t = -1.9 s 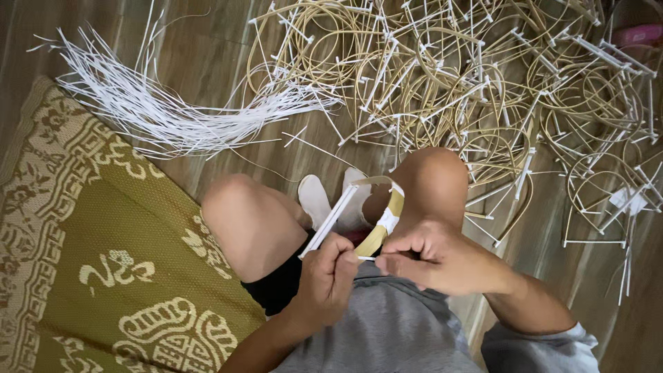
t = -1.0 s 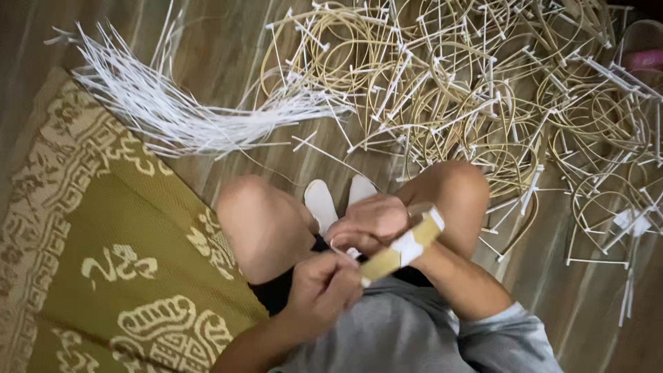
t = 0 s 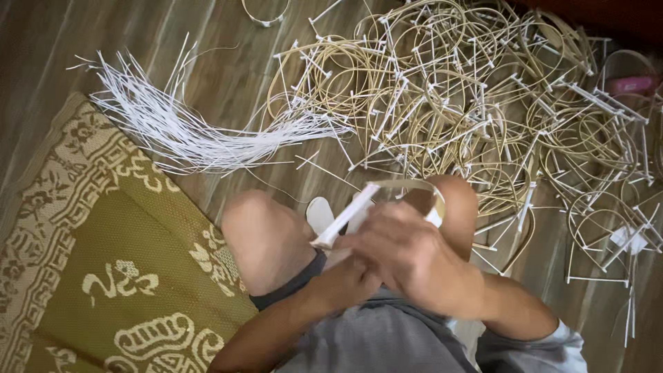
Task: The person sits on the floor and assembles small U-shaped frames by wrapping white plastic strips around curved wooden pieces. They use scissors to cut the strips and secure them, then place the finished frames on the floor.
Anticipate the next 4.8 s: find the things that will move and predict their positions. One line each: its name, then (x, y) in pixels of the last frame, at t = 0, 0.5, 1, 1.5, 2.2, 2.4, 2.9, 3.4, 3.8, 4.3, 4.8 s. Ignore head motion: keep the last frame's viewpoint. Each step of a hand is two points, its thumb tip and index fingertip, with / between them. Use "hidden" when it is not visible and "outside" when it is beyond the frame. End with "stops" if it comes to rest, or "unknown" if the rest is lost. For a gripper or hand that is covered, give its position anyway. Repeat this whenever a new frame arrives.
U-shaped wooden frame with white crossbar: (378, 212) (372, 185) (349, 169) (364, 182) (407, 227) (406, 219) (370, 187) (370, 192) (387, 251) (368, 232) (384, 244)
white plastic strip: (337, 239) (345, 248) (382, 228) (385, 270) (354, 226) (354, 221) (346, 214) (377, 253) (395, 302) (387, 320) (383, 299)
left hand: (383, 245)/(386, 240) (356, 215)/(356, 224) (337, 207)/(335, 214) (355, 220)/(346, 227) (367, 252)/(372, 259) (367, 243)/(373, 251) (365, 229)/(373, 228) (366, 234)/(371, 235) (367, 278)/(372, 289) (373, 279)/(374, 281) (375, 278)/(377, 286)
right hand: (366, 260)/(352, 239) (385, 241)/(380, 231) (439, 312)/(412, 264) (373, 256)/(375, 229) (345, 208)/(346, 201) (341, 208)/(343, 198) (377, 208)/(373, 182) (385, 250)/(377, 239) (390, 289)/(388, 287) (388, 318)/(382, 306) (392, 293)/(386, 287)

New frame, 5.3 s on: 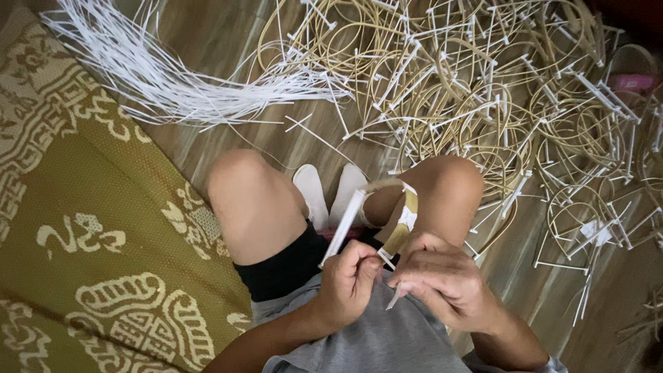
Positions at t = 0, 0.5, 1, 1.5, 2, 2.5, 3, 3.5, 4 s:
U-shaped wooden frame with white crossbar: (375, 218) (385, 208) (349, 181) (363, 185) (353, 181) (403, 217) (360, 174) (356, 163) (341, 170)
white plastic strip: (397, 282) (382, 272) (375, 232) (346, 219) (339, 217) (352, 225) (292, 194) (351, 233) (367, 207)
left hand: (377, 257)/(377, 260) (365, 244)/(367, 253) (325, 212)/(326, 225) (348, 221)/(339, 230) (353, 220)/(331, 228) (363, 247)/(364, 256) (356, 221)/(363, 228) (362, 219)/(365, 212) (313, 187)/(320, 202)
right hand: (403, 282)/(396, 279) (388, 263)/(385, 253) (445, 256)/(425, 241) (365, 244)/(363, 233) (363, 239)/(357, 218) (339, 200)/(335, 196) (365, 202)/(359, 179) (367, 236)/(356, 220) (408, 221)/(400, 214)

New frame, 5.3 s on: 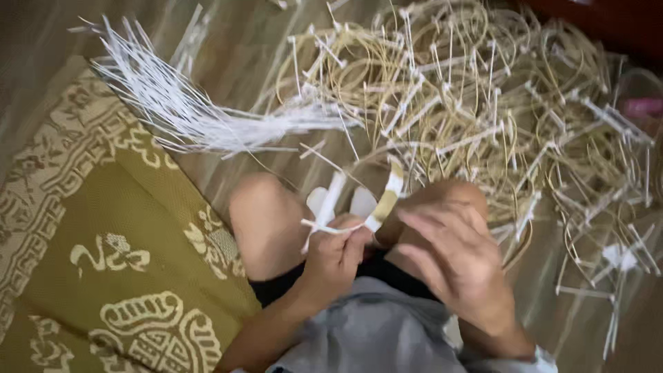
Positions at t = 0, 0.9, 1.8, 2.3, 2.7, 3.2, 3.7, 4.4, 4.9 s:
U-shaped wooden frame with white crossbar: (360, 197) (363, 184) (354, 222) (373, 285) (359, 291) (379, 295) (388, 294) (367, 294) (357, 296)
white plastic strip: (334, 228) (347, 209) (378, 208) (382, 202) (371, 211) (388, 208) (391, 222) (398, 257) (395, 229)
left hand: (366, 229)/(371, 233) (348, 223)/(340, 215) (354, 198)/(360, 194) (375, 243)/(377, 231) (373, 259)/(378, 255) (380, 248)/(379, 242) (376, 239)/(375, 232) (389, 262)/(392, 249) (384, 243)/(389, 230)
right hand: (391, 244)/(392, 217) (367, 226)/(363, 223) (382, 199)/(371, 178) (380, 216)/(370, 217) (380, 225)/(368, 216) (390, 220)/(379, 213) (395, 220)/(383, 212) (397, 231)/(384, 210) (396, 229)/(382, 209)

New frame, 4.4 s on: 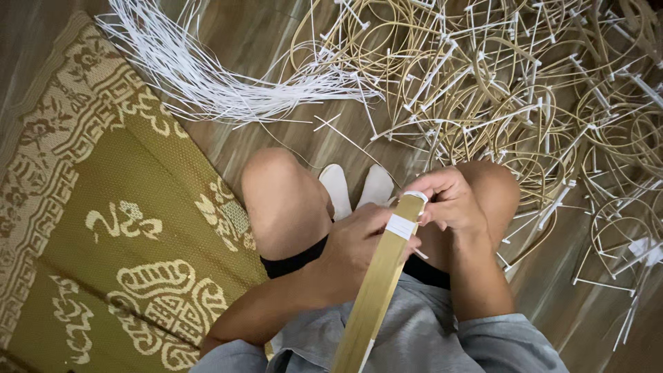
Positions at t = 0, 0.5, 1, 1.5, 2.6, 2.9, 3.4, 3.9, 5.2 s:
U-shaped wooden frame with white crossbar: (381, 280) (371, 282) (362, 279) (354, 280) (364, 275) (366, 279) (368, 275) (365, 274) (392, 277)
white plastic strip: (416, 243) (415, 214) (416, 208) (419, 205) (422, 190) (424, 196) (417, 207) (406, 204) (388, 199)
left hand: (407, 249)/(413, 237) (404, 230)/(411, 217) (403, 232)/(405, 217) (411, 227)/(411, 212) (430, 202)/(421, 192) (420, 206)/(415, 196) (410, 208)/(410, 193) (377, 186)/(372, 172) (378, 215)/(383, 205)
right hand: (416, 215)/(403, 192) (415, 213)/(401, 191) (417, 215)/(404, 190) (417, 211)/(405, 186) (421, 205)/(408, 182) (421, 211)/(407, 180) (420, 213)/(407, 182) (420, 214)/(410, 192) (378, 233)/(373, 210)

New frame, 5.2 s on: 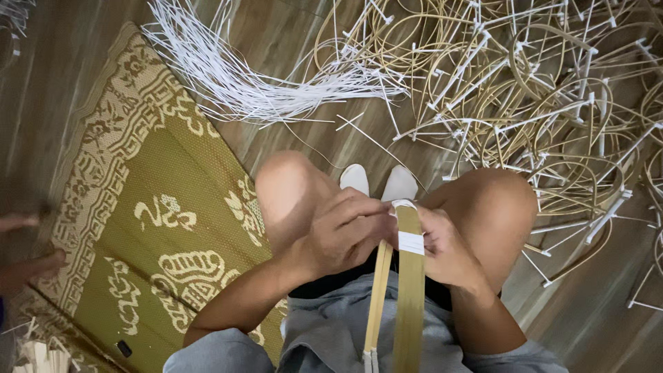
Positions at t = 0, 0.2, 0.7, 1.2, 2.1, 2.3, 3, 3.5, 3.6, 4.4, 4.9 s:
U-shaped wooden frame with white crossbar: (397, 290) (392, 288) (390, 291) (421, 288) (277, 92) (360, 113) (370, 138) (292, 95) (288, 100) (389, 141) (380, 136)
white plastic strip: (398, 207) (394, 206) (394, 208) (424, 228) (308, 98) (366, 137) hidden hidden hidden hidden hidden
black-handled scissors: hidden hidden hidden hidden (496, 273) (496, 273) (497, 270) (497, 268) (524, 270) (406, 150) (388, 160)
left hand: (384, 225)/(387, 216) (384, 236)/(396, 223) (373, 243)/(383, 232) (340, 214)/(346, 196) (302, 167)/(302, 161) (345, 173)/(347, 167) (318, 153)/(320, 142) (227, 161)/(245, 174) (213, 159)/(237, 177) (331, 134)/(348, 138) (331, 133)/(338, 132)
right hand: (388, 242)/(384, 218) (392, 243)/(384, 214) (394, 242)/(382, 216) (404, 241)/(395, 223) (552, 222)/(540, 220) (490, 251)/(485, 251) (474, 240)/(484, 242) (478, 253)/(491, 255) (508, 252)/(516, 255) (413, 162)/(425, 127) (402, 167)/(420, 150)

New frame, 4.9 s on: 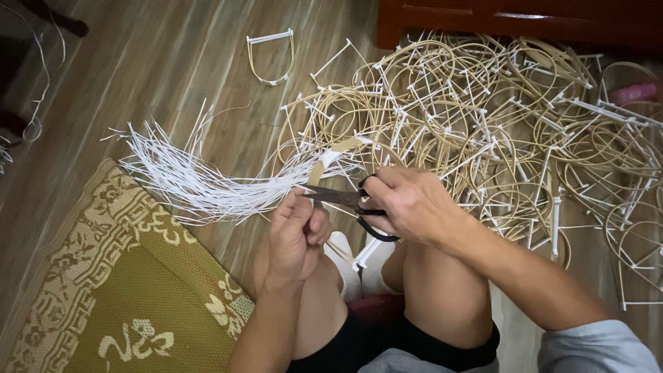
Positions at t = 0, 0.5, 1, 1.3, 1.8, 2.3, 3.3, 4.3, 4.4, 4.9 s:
U-shaped wooden frame with white crossbar: (345, 192) (349, 197) (345, 192) (346, 187) (339, 182) (340, 180) (278, 170) (296, 35) stops
black-handled scissors: (354, 202) (366, 189) (372, 197) (377, 196) (370, 188) (367, 190) hidden hidden hidden hidden
bunch of U-shaped wooden frames: hidden hidden hidden hidden hidden hidden (326, 129) (330, 139) (330, 135) (335, 119)
left hand: (304, 198)/(309, 196) (318, 195)/(330, 196) (323, 195)/(332, 198) (328, 196)/(336, 196) (325, 190)/(331, 191) (325, 192)/(331, 192) (275, 178)/(272, 178) (341, 140)/(334, 141) (333, 125)/(328, 127) (341, 144)/(343, 134)
right hand: (370, 214)/(379, 194) (382, 192)/(396, 177) (384, 208)/(402, 190) (391, 212)/(407, 192) (388, 207)/(405, 186) (382, 208)/(403, 189) (444, 270)/(459, 276) (452, 291)/(464, 293) (455, 291)/(466, 292) (449, 219)/(456, 211)

